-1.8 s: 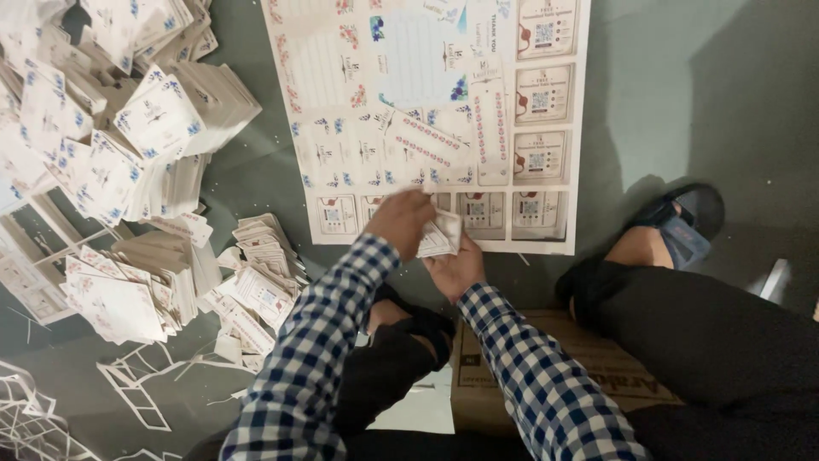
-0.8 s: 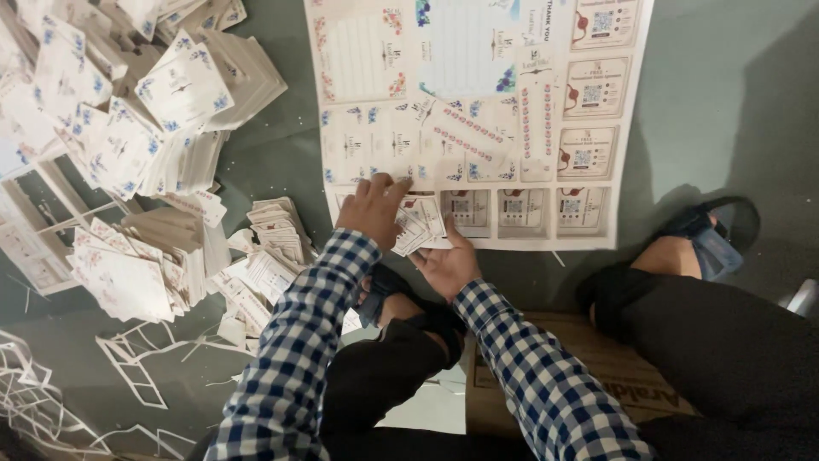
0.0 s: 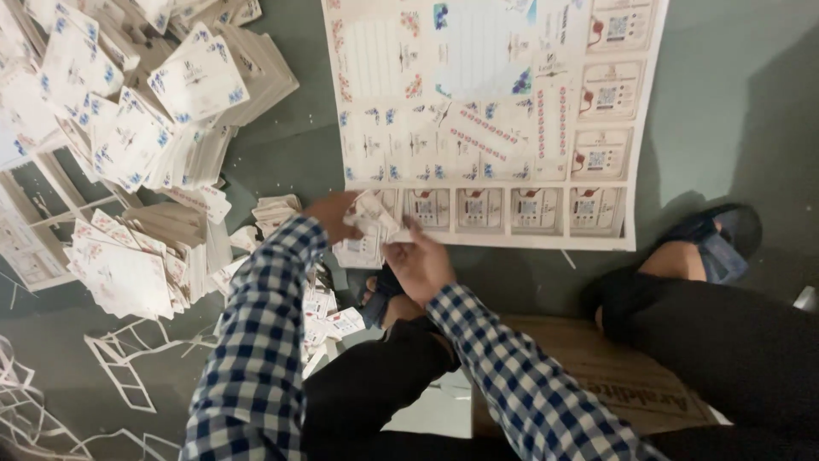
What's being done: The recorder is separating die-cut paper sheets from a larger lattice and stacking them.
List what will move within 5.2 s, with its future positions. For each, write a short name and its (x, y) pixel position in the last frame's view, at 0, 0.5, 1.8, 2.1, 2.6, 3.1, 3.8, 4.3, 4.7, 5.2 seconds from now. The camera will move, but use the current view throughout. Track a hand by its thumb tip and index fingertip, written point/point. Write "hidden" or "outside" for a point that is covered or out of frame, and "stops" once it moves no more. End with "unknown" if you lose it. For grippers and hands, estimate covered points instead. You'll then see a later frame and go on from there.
large printed die-cut sheets: (489, 105) (481, 96) (483, 95) (481, 98) (467, 107) (490, 78) (486, 75) (489, 68) (493, 62) (498, 63)
bunch of small QR-code cards: (371, 228) (380, 222) (380, 227) (378, 245) (270, 287) (292, 276) stops
bunch of narrow red-patterned paper strips: (552, 124) (552, 124) (552, 124) (552, 124) (552, 124) (552, 124) (552, 124) (552, 124) (536, 97) (534, 91)
left hand: (359, 236)/(357, 204) (361, 218)/(375, 167) (347, 224)/(370, 201) (332, 248)/(337, 235) (257, 292)/(243, 290) (259, 250)/(202, 223) (460, 230)/(472, 216) (521, 164)/(511, 130) (536, 101)/(503, 76) (551, 102)/(524, 91)
right hand: (414, 223)/(402, 215) (405, 219)/(389, 211) (416, 227)/(408, 216) (417, 225)/(408, 216) (406, 226)/(401, 217) (489, 205)/(477, 195) (612, 179)/(582, 175) (628, 76)/(601, 82) (616, 81)/(591, 79) (635, 76)/(594, 76)

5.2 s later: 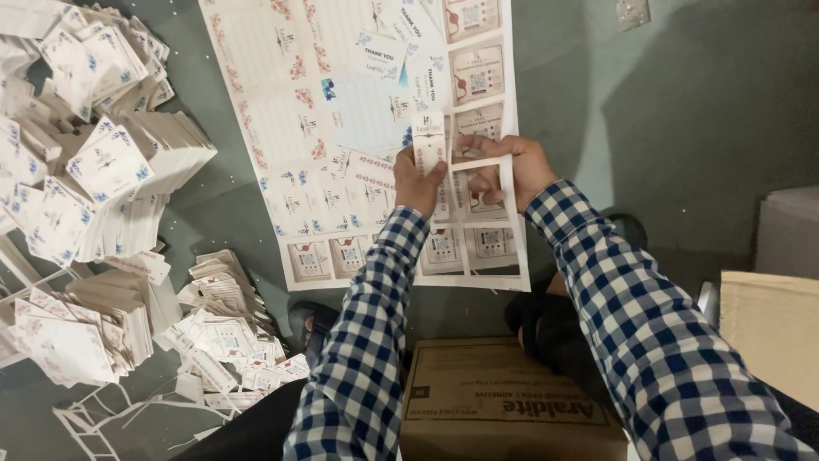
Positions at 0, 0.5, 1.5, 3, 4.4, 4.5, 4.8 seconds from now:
large printed die-cut sheets: (371, 143) (375, 145) (372, 150) (386, 150) (374, 160) (374, 160) (387, 119)
bunch of narrow red-patterned paper strips: (430, 151) (451, 149) (433, 151) (423, 233) (507, 166) (451, 150) (167, 369)
left hand: (441, 162)/(420, 153) (458, 170)/(439, 146) (439, 162)/(434, 156) (419, 237)/(408, 225) (493, 198)/(478, 176) (450, 192)/(439, 168) (160, 346)/(160, 332)
right hand: (488, 146)/(461, 145) (485, 121)/(458, 147) (506, 116)/(450, 160) (469, 193)/(473, 187) (507, 244)/(509, 209) (492, 242)/(511, 208) (515, 193)/(529, 182)

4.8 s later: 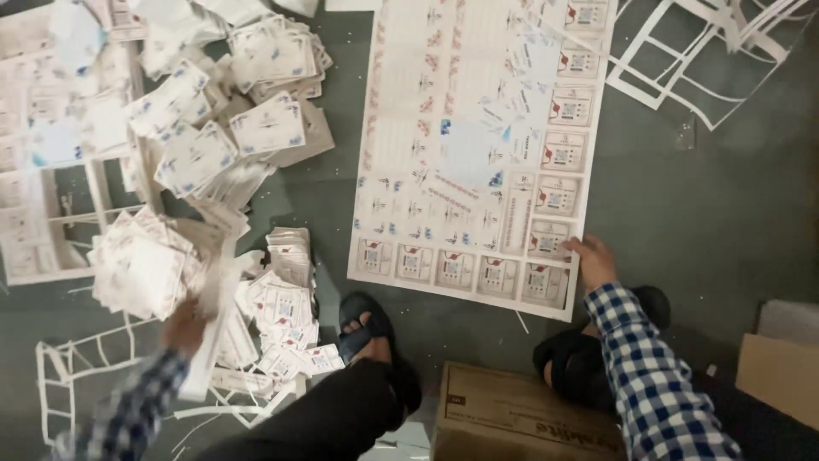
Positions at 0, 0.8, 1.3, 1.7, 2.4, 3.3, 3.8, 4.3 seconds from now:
large printed die-cut sheets: (473, 160) (461, 158) (469, 168) (466, 167) (472, 173) (476, 181) (469, 183) (468, 184)
bunch of narrow red-patterned paper strips: (211, 327) (251, 300) (251, 300) hidden hidden hidden hidden hidden
red-patterned paper strip: (450, 195) (450, 195) (457, 192) (370, 245) (263, 262) hidden hidden hidden
bunch of blue floral cards: hidden hidden hidden hidden (478, 205) (478, 205) (478, 205) (447, 207)
left hand: (219, 300)/(220, 289) (373, 259)/(367, 241) (431, 176)/(435, 167) (350, 266)/(346, 252) (302, 280)/(282, 267) (456, 212)/(430, 187) (463, 227)/(428, 183) (438, 214)/(413, 193)
right hand: (571, 240)/(581, 236) (574, 199)/(543, 217) (541, 227)/(524, 233) (525, 226)/(510, 231) (527, 206)/(509, 216) (553, 188)/(502, 204) (531, 193)/(488, 206) (527, 185)/(475, 202)

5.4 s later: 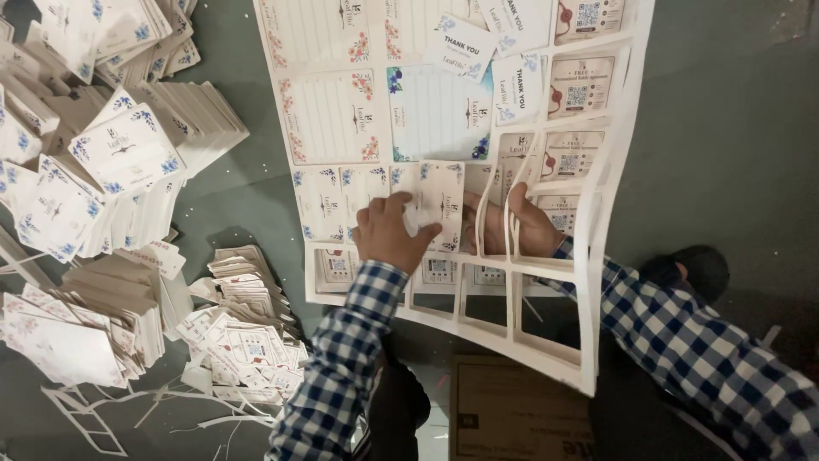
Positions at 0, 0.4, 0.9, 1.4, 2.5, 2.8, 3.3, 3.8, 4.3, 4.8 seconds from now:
bunch of blue floral cards: (435, 205) (427, 197) (409, 207) (402, 213) stops
left hand: (440, 230)/(404, 197) (442, 230)/(391, 200) (409, 213)/(382, 203) (396, 223)/(373, 215) (407, 220)/(375, 206) (405, 221)/(373, 201) (412, 220)/(375, 192) (401, 204)/(390, 197) (399, 212)/(389, 183) (411, 219)/(384, 192)
right hand: (522, 185)/(444, 199) (501, 183)/(438, 200) (503, 176)/(437, 203) (492, 175)/(441, 205) (469, 236)/(433, 208) (446, 230)/(420, 205) (467, 215)/(432, 218) (589, 185)/(473, 202) (538, 236)/(503, 222) (497, 210)/(479, 200)

